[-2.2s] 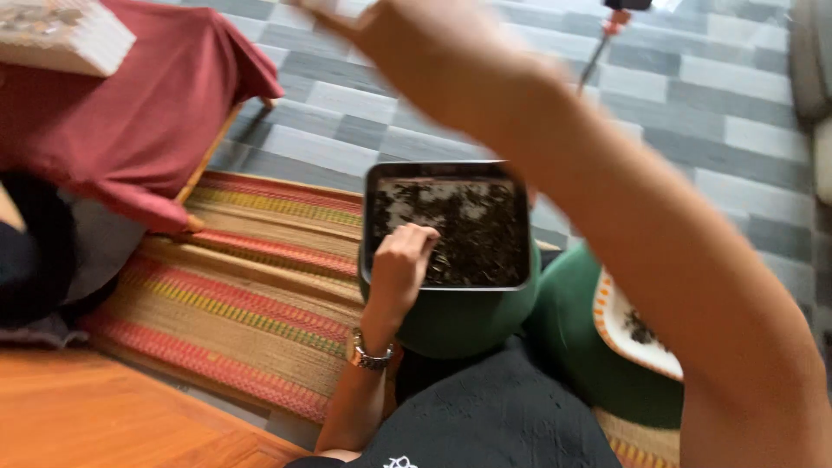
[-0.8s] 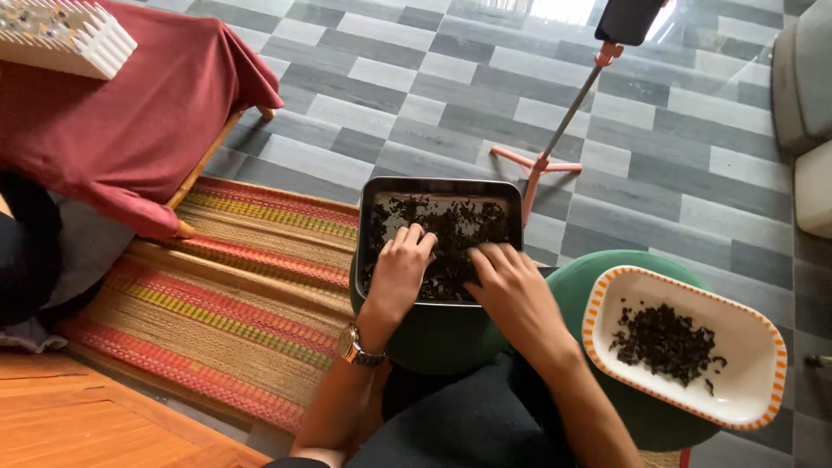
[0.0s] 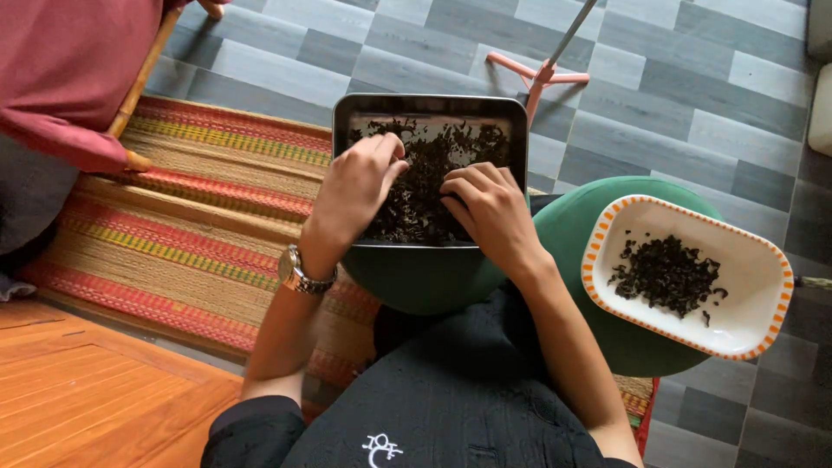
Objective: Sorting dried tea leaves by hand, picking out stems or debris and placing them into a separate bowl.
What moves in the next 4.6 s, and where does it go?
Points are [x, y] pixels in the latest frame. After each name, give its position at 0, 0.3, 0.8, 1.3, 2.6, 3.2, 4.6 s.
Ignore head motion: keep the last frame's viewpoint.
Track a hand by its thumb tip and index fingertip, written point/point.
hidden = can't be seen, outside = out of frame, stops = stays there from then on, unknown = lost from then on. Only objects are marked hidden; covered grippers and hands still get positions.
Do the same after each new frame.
metal tray of dried tea leaves: [430, 170] [430, 170] [430, 170] [430, 170] [430, 170] [430, 170] [413, 188]
left hand: [405, 165]/[401, 155] [407, 149]/[406, 141] [412, 147]/[419, 135] [434, 144]/[437, 134] [400, 155]/[395, 142] [263, 128]/[196, 81] [320, 195]/[321, 166]
right hand: [442, 197]/[445, 191] [468, 206]/[469, 201] [480, 210]/[481, 205] [487, 210]/[490, 203] [444, 197]/[446, 188] [527, 226]/[533, 218] [523, 242]/[526, 214]

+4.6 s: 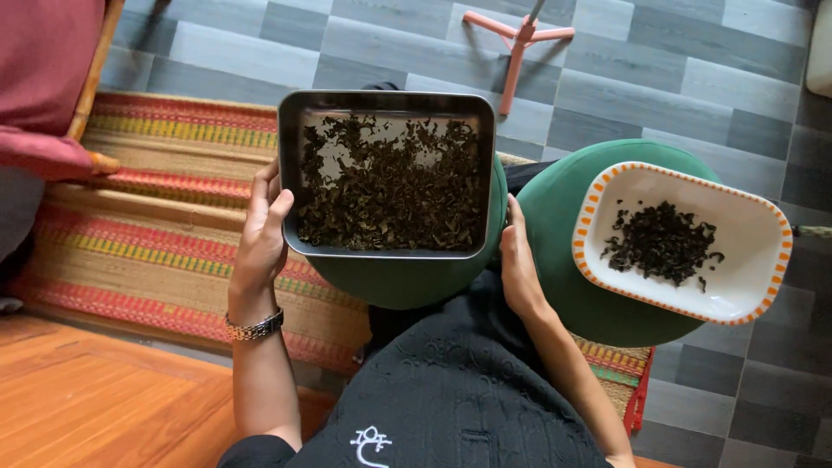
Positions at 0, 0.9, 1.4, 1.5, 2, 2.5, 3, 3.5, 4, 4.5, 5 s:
left hand: [288, 190]/[287, 158] [365, 209]/[357, 176] [377, 193]/[383, 167] [377, 193]/[384, 169] [381, 195]/[386, 175] [378, 187]/[385, 168] [410, 222]/[409, 183] [403, 198]/[399, 187] [383, 196]/[384, 186] [414, 200]/[408, 185] [406, 201]/[400, 195]
right hand: [510, 222]/[512, 190] [475, 234]/[498, 187] [472, 205]/[486, 160] [451, 204]/[454, 169] [390, 192]/[393, 173] [417, 203]/[425, 173] [421, 204]/[430, 189] [438, 207]/[437, 179] [442, 200]/[444, 183] [445, 193]/[444, 177] [429, 190]/[433, 182]

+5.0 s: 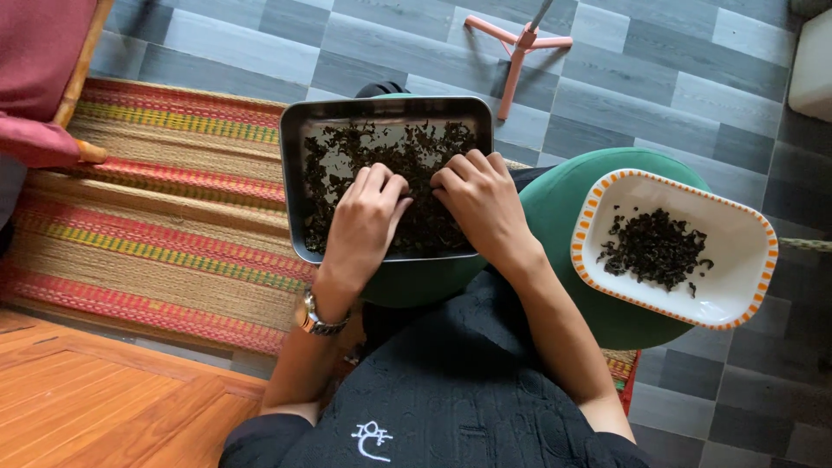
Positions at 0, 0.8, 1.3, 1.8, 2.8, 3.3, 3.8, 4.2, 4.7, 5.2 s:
small dried tea leaf piece: hidden [632, 233] [563, 234] [503, 216] hidden hidden hidden hidden hidden hidden
small dried tea leaf piece: hidden hidden hidden hidden hidden hidden hidden hidden [435, 226] [606, 232]
left hand: [410, 200]/[404, 194] [436, 205]/[432, 192] [555, 238]/[578, 216] [496, 210]/[507, 205] [440, 208]/[443, 179] [400, 163]/[420, 158] [438, 194]/[444, 194] [440, 204]/[436, 202] [439, 222]/[432, 227] [414, 225]/[428, 193]
right hand: [434, 190]/[438, 183] [635, 234]/[638, 231] [571, 231]/[574, 224] [521, 209]/[501, 210] [671, 256]/[684, 256] [658, 250]/[666, 248] [651, 251]/[659, 247] [502, 240]/[507, 232] [437, 224]/[442, 226] [606, 232]/[608, 232]

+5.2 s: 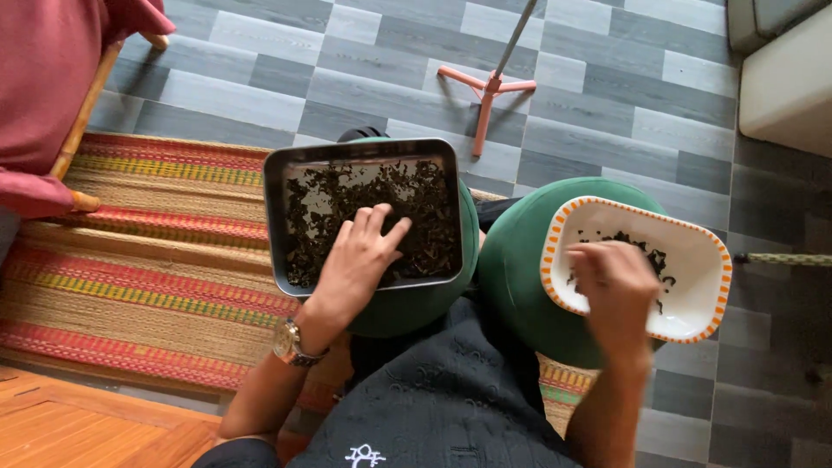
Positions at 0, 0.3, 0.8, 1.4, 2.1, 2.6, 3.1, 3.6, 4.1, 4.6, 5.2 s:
left hand: [395, 254]/[405, 223] [378, 237]/[395, 224] [371, 216]/[390, 211] [394, 223]/[398, 224] [412, 239]/[409, 221] [402, 232]/[401, 230] [403, 239]/[391, 234] [396, 224]/[399, 221] [417, 212]/[419, 216] [411, 224]/[418, 218] [405, 230]/[410, 230]
right hand: [570, 251]/[573, 251] [632, 267]/[634, 266] [618, 258]/[622, 250] [449, 255]/[447, 233] [426, 234]/[425, 219] [422, 235]/[420, 213] [424, 227]/[423, 216] [473, 244]/[474, 233] [491, 252]/[492, 242] [450, 241]/[450, 228] [410, 228]/[411, 221]

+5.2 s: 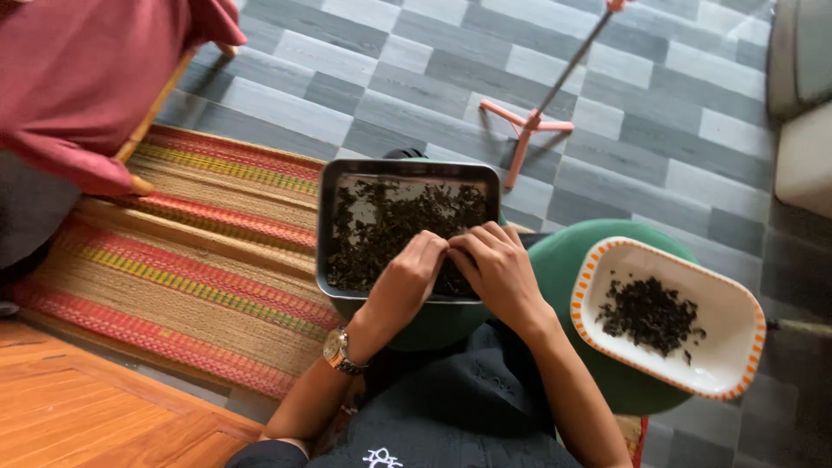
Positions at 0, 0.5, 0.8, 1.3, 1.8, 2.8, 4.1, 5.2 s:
small dried tea leaf piece: hidden [451, 246] [525, 250] [698, 311] [713, 324] hidden hidden hidden
left hand: [442, 251]/[448, 251] [449, 251]/[452, 250] [522, 248]/[525, 246] [649, 297]/[649, 296] [709, 314]/[707, 315] [467, 240]/[464, 244] [378, 213]/[384, 195] [392, 237]/[386, 234]
right hand: [449, 250]/[450, 243] [455, 250]/[456, 245] [523, 249]/[529, 248] [699, 310]/[703, 314] [715, 326]/[718, 330] [647, 328]/[666, 313] [437, 242]/[432, 214] [408, 233]/[411, 212]

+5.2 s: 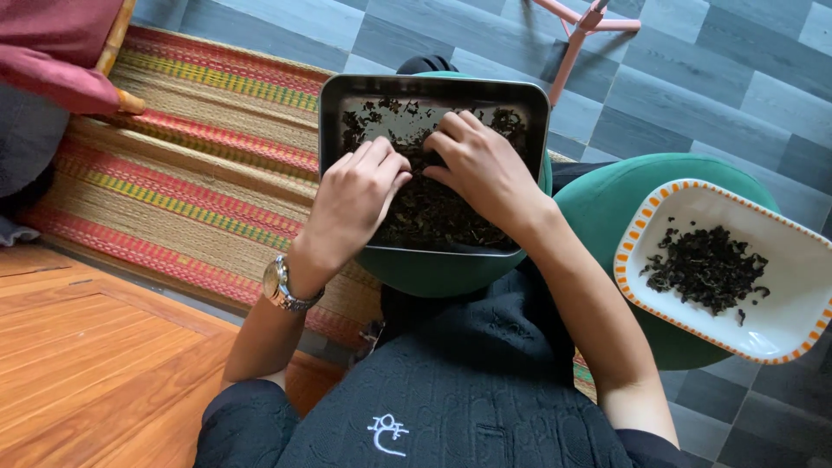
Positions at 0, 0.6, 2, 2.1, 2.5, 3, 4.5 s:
small dried tea leaf piece: hidden [446, 156] [470, 166] [469, 166] hidden hidden hidden
left hand: [409, 177]/[403, 172] [442, 167]/[442, 145] [453, 166]/[454, 162] [449, 166]/[450, 162] [436, 160]/[440, 149] [412, 151]/[430, 136] [460, 161]/[461, 156]
right hand: [429, 171]/[433, 146] [451, 159]/[455, 147] [486, 168]/[490, 155] [488, 167]/[491, 155] [655, 229]/[664, 225] [689, 251]/[689, 248] [729, 280]/[732, 279]

